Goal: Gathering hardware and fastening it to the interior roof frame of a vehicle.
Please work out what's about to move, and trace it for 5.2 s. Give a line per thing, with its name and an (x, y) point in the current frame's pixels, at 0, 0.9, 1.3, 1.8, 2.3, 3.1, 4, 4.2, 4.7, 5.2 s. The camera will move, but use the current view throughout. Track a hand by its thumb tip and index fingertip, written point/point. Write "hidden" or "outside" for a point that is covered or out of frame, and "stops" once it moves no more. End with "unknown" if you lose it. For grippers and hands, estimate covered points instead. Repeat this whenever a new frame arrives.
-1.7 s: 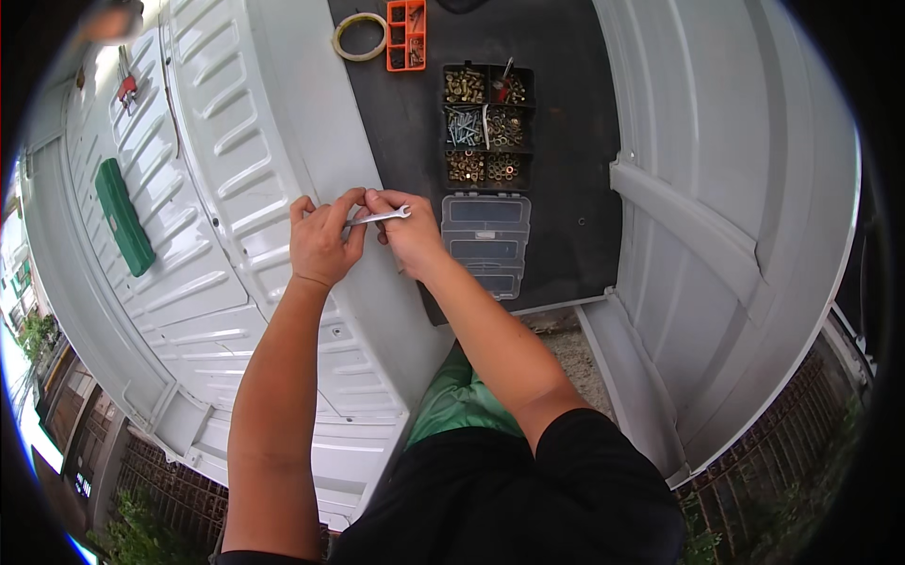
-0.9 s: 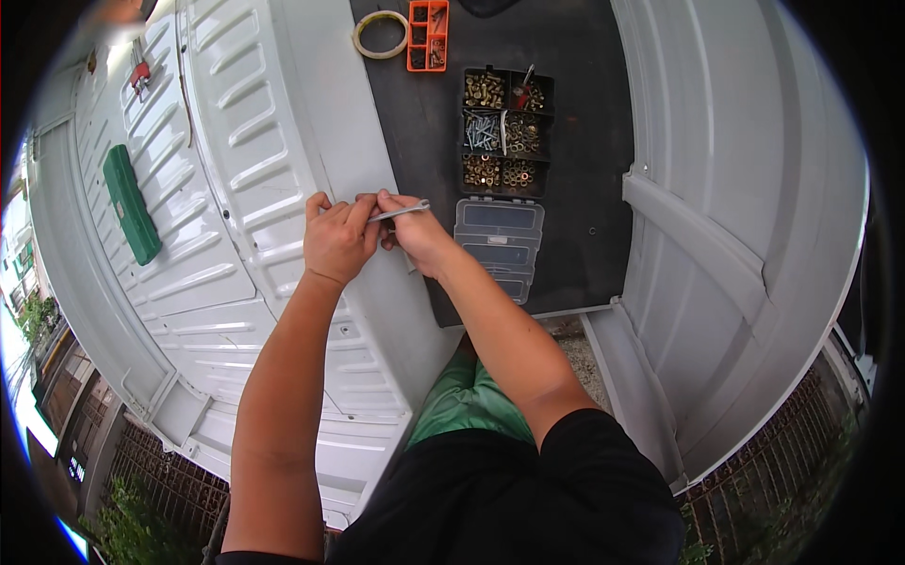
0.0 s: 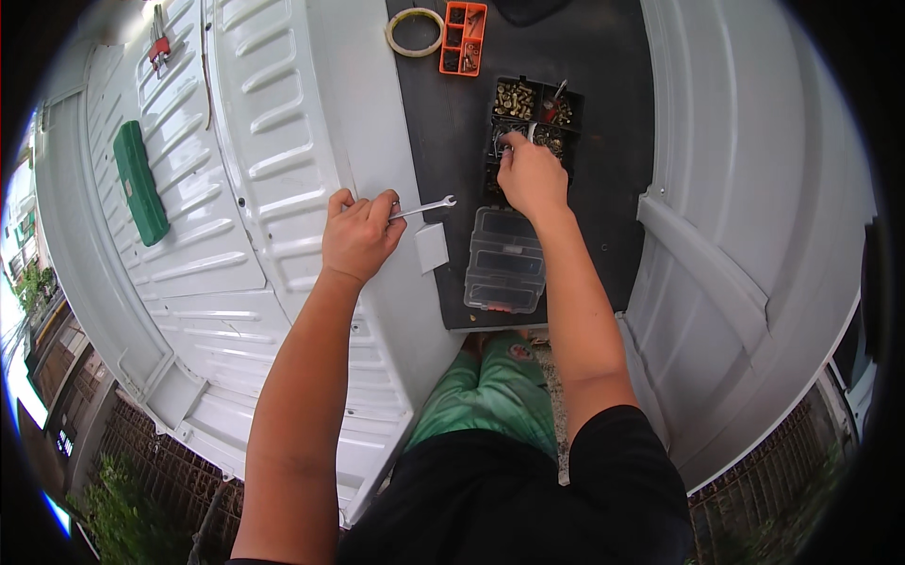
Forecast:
right hand: (511, 158)/(512, 140) (529, 160)/(515, 136) (524, 167)/(511, 138) (520, 173)/(519, 146) (501, 166)/(514, 141) (503, 177)/(507, 159) (566, 178)/(563, 150) (562, 180)/(557, 157) (557, 150)/(554, 135) (556, 144)/(547, 131)

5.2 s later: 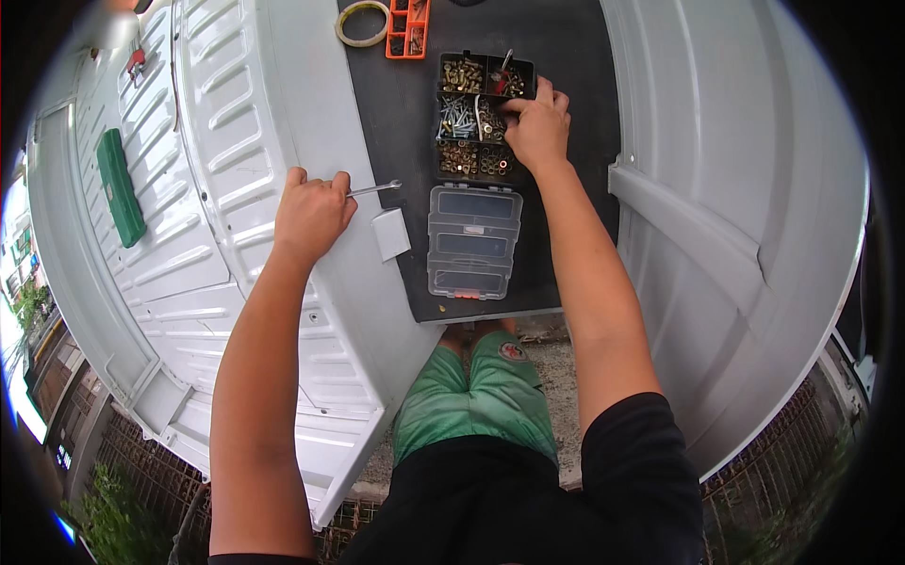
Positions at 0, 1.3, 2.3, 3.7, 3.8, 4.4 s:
right hand: (514, 119)/(504, 106) (510, 119)/(510, 107) (579, 133)/(570, 125) (520, 126)/(521, 127) (525, 122)/(522, 121) (507, 127)/(501, 111)

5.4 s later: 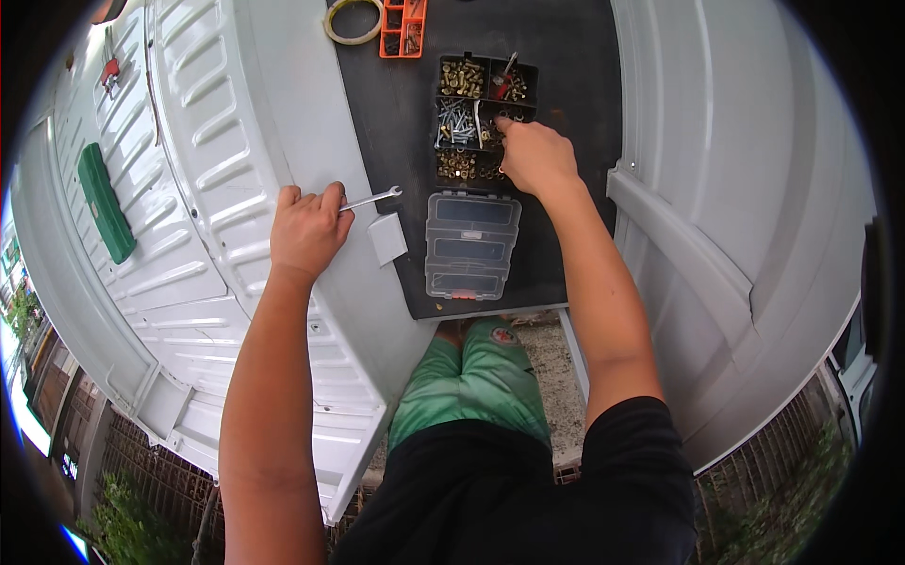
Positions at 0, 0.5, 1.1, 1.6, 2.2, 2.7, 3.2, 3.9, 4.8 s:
small silver wrench: (366, 201) (367, 200) (370, 200) (376, 192) (420, 196) (490, 339) (437, 364) (443, 394) (454, 413)
left hand: (342, 206)/(338, 197) (342, 206)/(339, 198) (346, 207)/(340, 201) (350, 202)/(340, 197) (398, 224)/(388, 218) (489, 355)/(485, 349) (442, 377)/(440, 371) (448, 404)/(443, 399) (454, 425)/(445, 416)
right hand: (518, 153)/(502, 120) (505, 141)/(498, 114) (503, 121)/(504, 122) (512, 148)/(514, 148) (484, 268)/(472, 267) (499, 285)/(489, 281) (469, 312)/(457, 312) (537, 369)/(529, 366) (571, 360)/(564, 355)

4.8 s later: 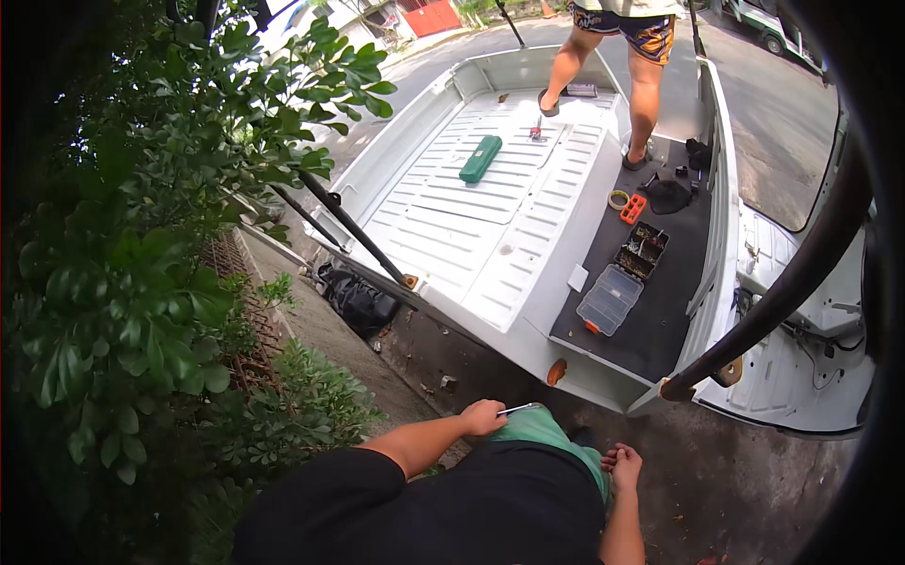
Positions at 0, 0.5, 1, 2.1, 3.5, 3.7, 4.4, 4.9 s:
small silver wrench: (515, 410) (515, 366) (551, 361) (715, 418) hidden hidden hidden hidden
left hand: (505, 417)/(500, 415) (508, 372)/(503, 369) (542, 366)/(536, 361) (710, 427)/(701, 417) unknown
right hand: (621, 446)/(616, 443) (634, 443)/(634, 429) (666, 468)/(675, 453) (676, 507)/(679, 496) unknown

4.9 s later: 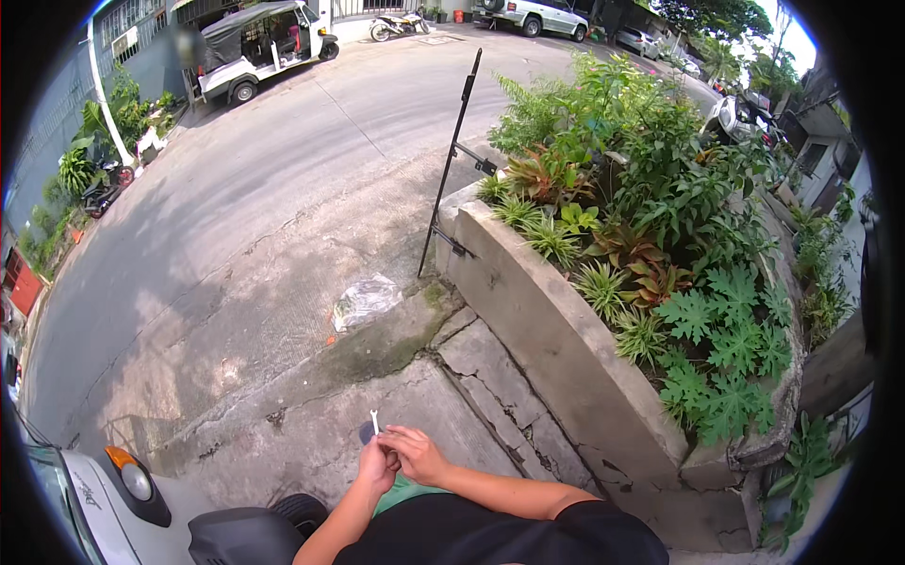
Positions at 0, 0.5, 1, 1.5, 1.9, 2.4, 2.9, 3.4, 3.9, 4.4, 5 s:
small silver wrench: (376, 425) (318, 295) (318, 215) (299, 197) (301, 149) (288, 119) (275, 100) (281, 83) (282, 59) (291, 54) (294, 48)
left hand: (380, 432)/(390, 437) (329, 303)/(336, 304) (323, 214)/(329, 218) (304, 194)/(309, 197) (304, 149)/(309, 150) (292, 119)/(295, 120) (275, 99)/(277, 101) (282, 85)/(283, 87) (281, 70)/(283, 71) (290, 55)/(291, 55) (291, 49)/(293, 49)
right hand: (398, 447)/(383, 434) (337, 301)/(331, 276) (325, 208)/(320, 192) (304, 185)/(297, 179) (302, 141)/(301, 137) (294, 117)/(293, 113) (277, 102)/(276, 104) (282, 80)/(281, 84) (281, 59)/(280, 60) (291, 55)/(290, 55) (294, 47)/(294, 48)

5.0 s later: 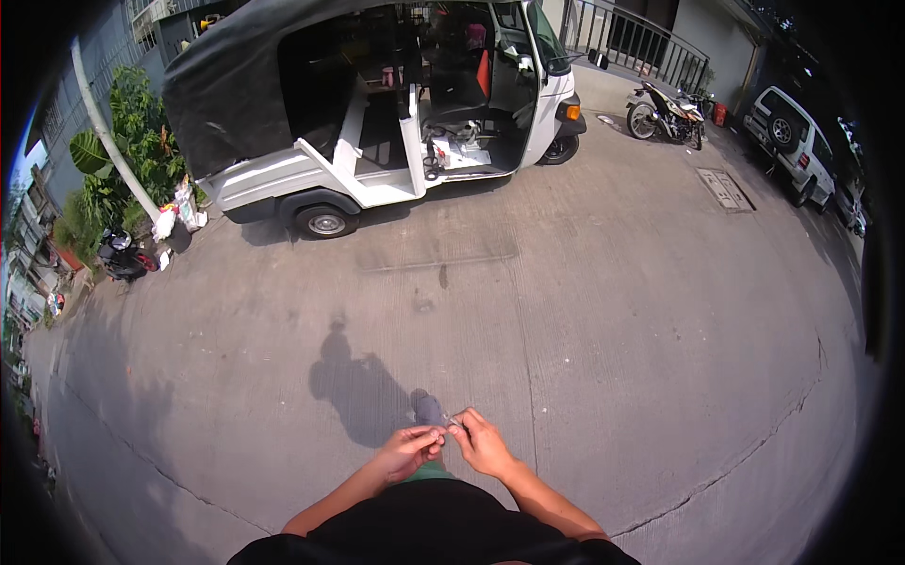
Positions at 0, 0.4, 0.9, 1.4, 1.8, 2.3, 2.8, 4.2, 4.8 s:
small silver wrench: (454, 421) (465, 270) (464, 175) (475, 113) (488, 67) (507, 36) (512, 45) (528, 48) (538, 63)
left hand: (438, 431)/(449, 433) (457, 269)/(462, 275) (456, 178)/(460, 183) (448, 110)/(449, 115) (444, 85)/(441, 86) (443, 93)/(441, 92) (443, 97)/(442, 95) (459, 64)/(459, 65) (531, 59)/(533, 59)
right hand: (454, 427)/(457, 423) (465, 272)/(466, 275) (466, 174)/(469, 178) (474, 112)/(477, 116) (488, 67)/(488, 72) (505, 37)/(507, 40) (510, 44)/(513, 46) (525, 48)/(528, 51) (536, 63)/(539, 65)

